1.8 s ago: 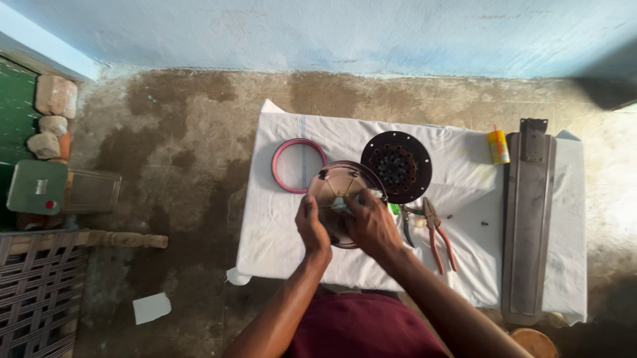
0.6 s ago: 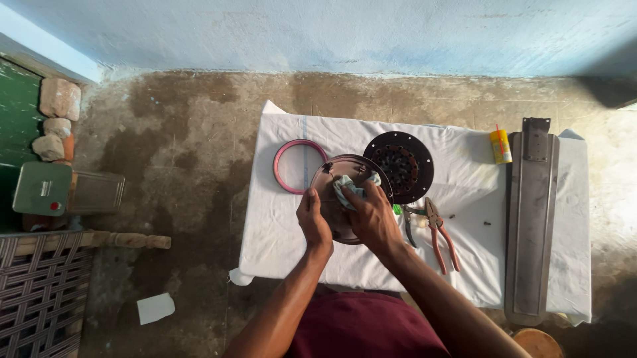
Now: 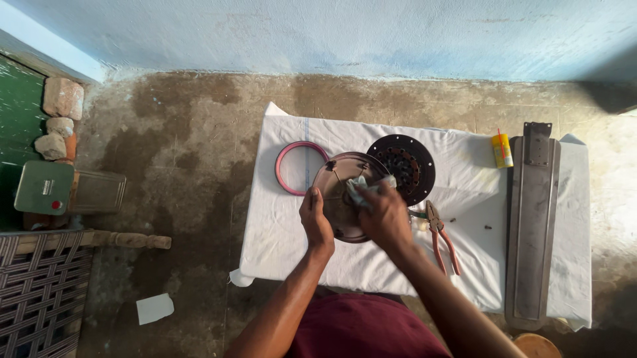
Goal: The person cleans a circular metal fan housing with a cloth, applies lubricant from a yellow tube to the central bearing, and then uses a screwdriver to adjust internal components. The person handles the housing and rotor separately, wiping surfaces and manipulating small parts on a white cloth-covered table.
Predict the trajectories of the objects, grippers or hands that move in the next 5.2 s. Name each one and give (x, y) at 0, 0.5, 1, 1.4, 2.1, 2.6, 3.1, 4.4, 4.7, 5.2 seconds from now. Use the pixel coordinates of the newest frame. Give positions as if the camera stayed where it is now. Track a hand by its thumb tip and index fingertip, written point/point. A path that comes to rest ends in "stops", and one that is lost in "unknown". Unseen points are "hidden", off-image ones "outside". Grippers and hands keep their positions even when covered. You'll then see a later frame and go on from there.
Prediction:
round metal fan housing: (351, 197) (352, 200) (355, 199) (308, 185) (337, 199) (338, 197) (343, 201) stops
pale green cleaning rag: (362, 190) (363, 191) (376, 187) (373, 209) (390, 228) stops
small yellow and blue lubricant can: (503, 156) (503, 156) (503, 156) (503, 156) (503, 156) (503, 145) (438, 188) (370, 226) stops
yellow plastic cap: (501, 140) (501, 140) (501, 140) (501, 140) (501, 140) (502, 135) (437, 177) (364, 206) stops
thin red spray straw: (500, 133) (500, 133) (500, 133) (500, 133) (500, 133) (501, 130) hidden hidden (356, 194) hidden
left hand: (315, 189)/(328, 187) (315, 191)/(326, 183) (319, 190)/(327, 184) (273, 186)/(281, 179) (305, 194)/(314, 195) (311, 191)/(307, 198) (347, 188)/(347, 187) (357, 189)/(366, 191) (353, 181)/(360, 186) (340, 169)/(341, 184)
right hand: (364, 208)/(357, 186) (370, 208)/(362, 186) (380, 204)/(370, 189) (375, 220)/(370, 206) (489, 174)/(507, 159) (489, 151)/(513, 144) (426, 197)/(438, 177) (374, 227)/(358, 214) (371, 215)/(358, 213) (365, 220)/(362, 220)

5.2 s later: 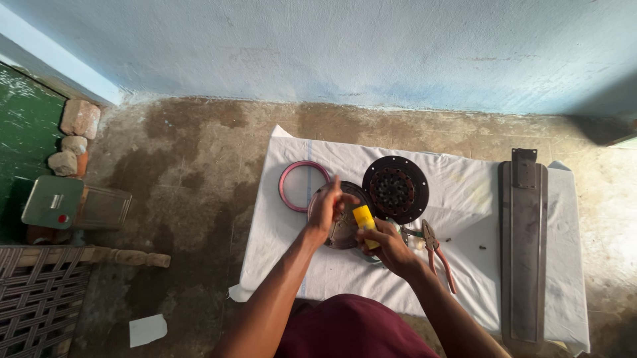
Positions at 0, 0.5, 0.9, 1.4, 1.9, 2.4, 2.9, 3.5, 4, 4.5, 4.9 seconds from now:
small yellow and blue lubricant can: (368, 234) (357, 220) (356, 220) (355, 218) (351, 219) (353, 220) hidden hidden (362, 204) (350, 207) (342, 208)
yellow plastic cap: (362, 215) hidden hidden hidden hidden hidden hidden hidden (359, 197) (362, 206) (365, 213)
left hand: (340, 181)/(341, 196) (362, 200)/(347, 203) (360, 205)/(346, 207) (353, 201)/(343, 205) (347, 206)/(337, 209) (348, 201)/(339, 208) (342, 195)/(337, 202) (343, 200)/(336, 206) (334, 185)/(343, 197) (341, 184)/(345, 203) (355, 191)/(350, 197)
right hand: (362, 230)/(360, 230) (347, 228)/(349, 232) (346, 228)/(349, 235) (350, 229)/(351, 236) (345, 229)/(352, 240) (344, 229)/(357, 226) (348, 230)/(352, 218) (345, 226)/(359, 226) (348, 206)/(358, 196) (352, 206)/(360, 215) (354, 201)/(366, 223)

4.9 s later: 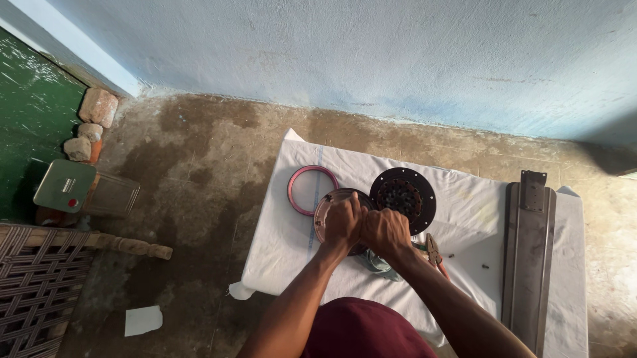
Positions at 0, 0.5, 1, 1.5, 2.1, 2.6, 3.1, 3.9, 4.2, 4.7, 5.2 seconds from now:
small yellow and blue lubricant can: (346, 217) (336, 218) (339, 220) (339, 225) (342, 217) (346, 215) (350, 217) (338, 218) (341, 226) (354, 231) (392, 233)
yellow plastic cap: (369, 224) (371, 233) hidden hidden (382, 221) (381, 214) (382, 221) (383, 230) (344, 233) (338, 245) (315, 256)
thin red spray straw: hidden hidden (355, 207) (363, 214) (357, 205) (357, 206) (359, 207) (341, 193) (343, 204) (350, 203) (380, 219)
left hand: (361, 201)/(355, 207) (324, 188)/(342, 204) (344, 209)/(360, 198) (348, 213)/(363, 201) (354, 216)/(344, 199) (359, 219)/(351, 201) (358, 221)/(353, 200) (342, 210)/(341, 200) (330, 209)/(345, 208) (347, 231)/(363, 220) (319, 230)/(318, 234)
right hand: (360, 210)/(370, 233) (368, 214)/(366, 220) (359, 218)/(368, 217) (362, 216)/(369, 213) (363, 212)/(363, 208) (361, 210)/(364, 207) (360, 209)/(364, 208) (387, 216)/(378, 211) (340, 236)/(353, 218) (353, 229)/(359, 213) (378, 227)/(395, 215)

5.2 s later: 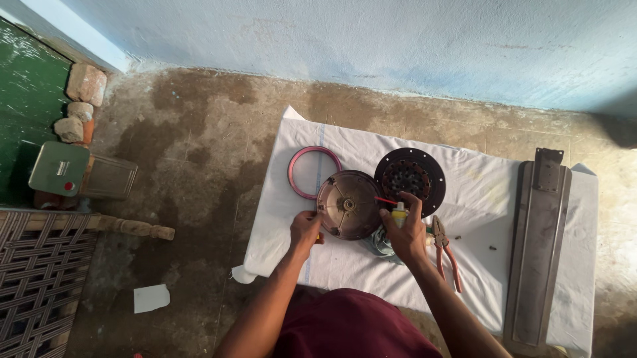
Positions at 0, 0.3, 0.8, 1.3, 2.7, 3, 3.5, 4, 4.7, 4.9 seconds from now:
small yellow and blue lubricant can: (399, 216) (393, 220) (394, 220) (393, 218) (389, 211) (415, 214) (411, 230) (385, 231) (375, 230) (370, 224)
yellow plastic cap: (318, 239) (324, 244) (325, 244) (325, 239) (322, 238) (320, 229) (316, 212) (351, 214) (361, 217) (358, 214)
thin red spray straw: (386, 201) (374, 210) (376, 208) (375, 205) (370, 199) (402, 194) (400, 206) (373, 205) (356, 190) (351, 186)
left hand: (322, 212)/(321, 216) (326, 217)/(327, 218) (328, 217)/(328, 220) (328, 216)/(329, 218) (328, 216)/(330, 216) (323, 217)/(321, 218) (320, 212)/(316, 204) (371, 218)/(368, 207) (374, 209)/(371, 209) (372, 202)/(370, 203)
right hand: (384, 210)/(402, 197) (382, 215)/(392, 209) (385, 210)/(395, 206) (384, 208)/(394, 203) (379, 203)/(389, 198) (408, 203)/(419, 198) (406, 222)/(418, 215) (396, 219)/(382, 213) (383, 210)/(370, 220) (385, 206)/(371, 215)

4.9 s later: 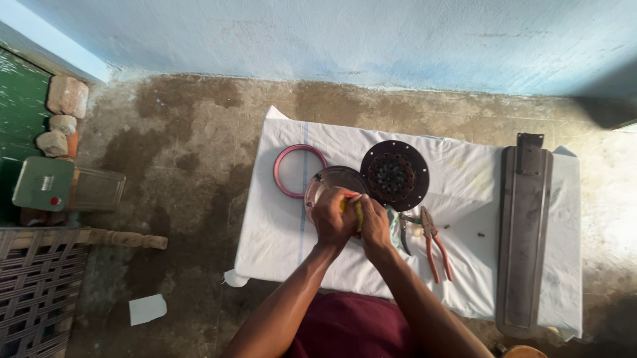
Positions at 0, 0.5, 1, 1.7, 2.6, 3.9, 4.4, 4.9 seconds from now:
small yellow and blue lubricant can: (358, 215) (359, 196) (362, 197) (368, 197) (367, 195) (369, 200) (370, 196) (353, 204)
yellow plastic cap: (342, 205) (338, 190) (339, 183) (346, 185) (354, 191) (353, 196) (353, 194) (359, 185)
thin red spray straw: (335, 178) (322, 168) (320, 171) (327, 174) (348, 155) (331, 158) (340, 160) (349, 161)
left hand: (355, 193)/(354, 193) (335, 168)/(340, 169) (327, 166)/(334, 169) (337, 166)/(346, 172) (358, 164)/(363, 170) (344, 160)/(350, 170) (351, 163)/(359, 167) (357, 169)/(362, 175)
right hand: (372, 196)/(359, 206) (357, 184)/(351, 177) (352, 198)/(363, 173) (358, 199)/(366, 172) (355, 202)/(360, 178) (352, 210)/(367, 189) (366, 184)/(367, 178) (374, 166)/(376, 163)

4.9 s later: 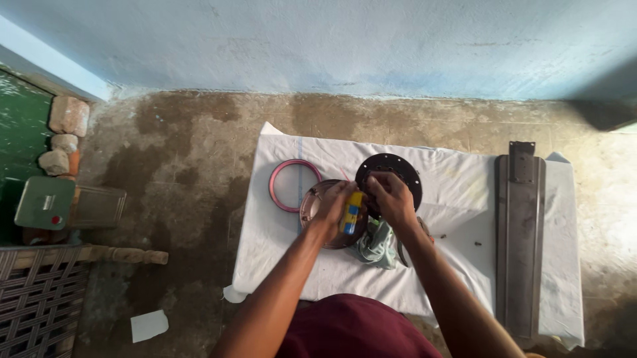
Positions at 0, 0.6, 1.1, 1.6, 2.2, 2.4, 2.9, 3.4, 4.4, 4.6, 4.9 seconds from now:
pale green cleaning rag: (378, 245) (378, 245) (378, 245) (378, 245) (378, 245) (378, 245) (378, 245) (378, 245) (378, 245) (375, 240) (358, 229)
small yellow and blue lubricant can: (349, 219) (349, 231) (345, 214) (345, 212) (347, 214) (349, 213) (380, 208) (463, 191) (454, 188) stops
yellow plastic cap: (355, 200) (362, 215) (353, 194) (352, 191) (356, 194) (357, 193) (385, 192) (468, 186) stops
thin red spray straw: (345, 176) (360, 185) (377, 176) (372, 172) (369, 174) (364, 183) hidden hidden (469, 190) stops
left hand: (353, 183)/(358, 189) (365, 197)/(373, 205) (344, 180)/(358, 191) (343, 179)/(358, 189) (349, 180)/(358, 189) (349, 179)/(360, 190) (382, 180)/(382, 178) (448, 203)/(443, 188) (300, 204)/(286, 197) (311, 212)/(299, 211) (312, 222)/(303, 213)
right hand: (370, 181)/(371, 177) (367, 190)/(363, 186) (374, 175)/(381, 164) (369, 176)/(377, 163) (362, 181)/(370, 167) (362, 183)/(368, 173) (375, 208)/(386, 197) (455, 191)/(473, 185) (377, 253)/(391, 227) (371, 250)/(376, 230) (359, 234)/(357, 221)

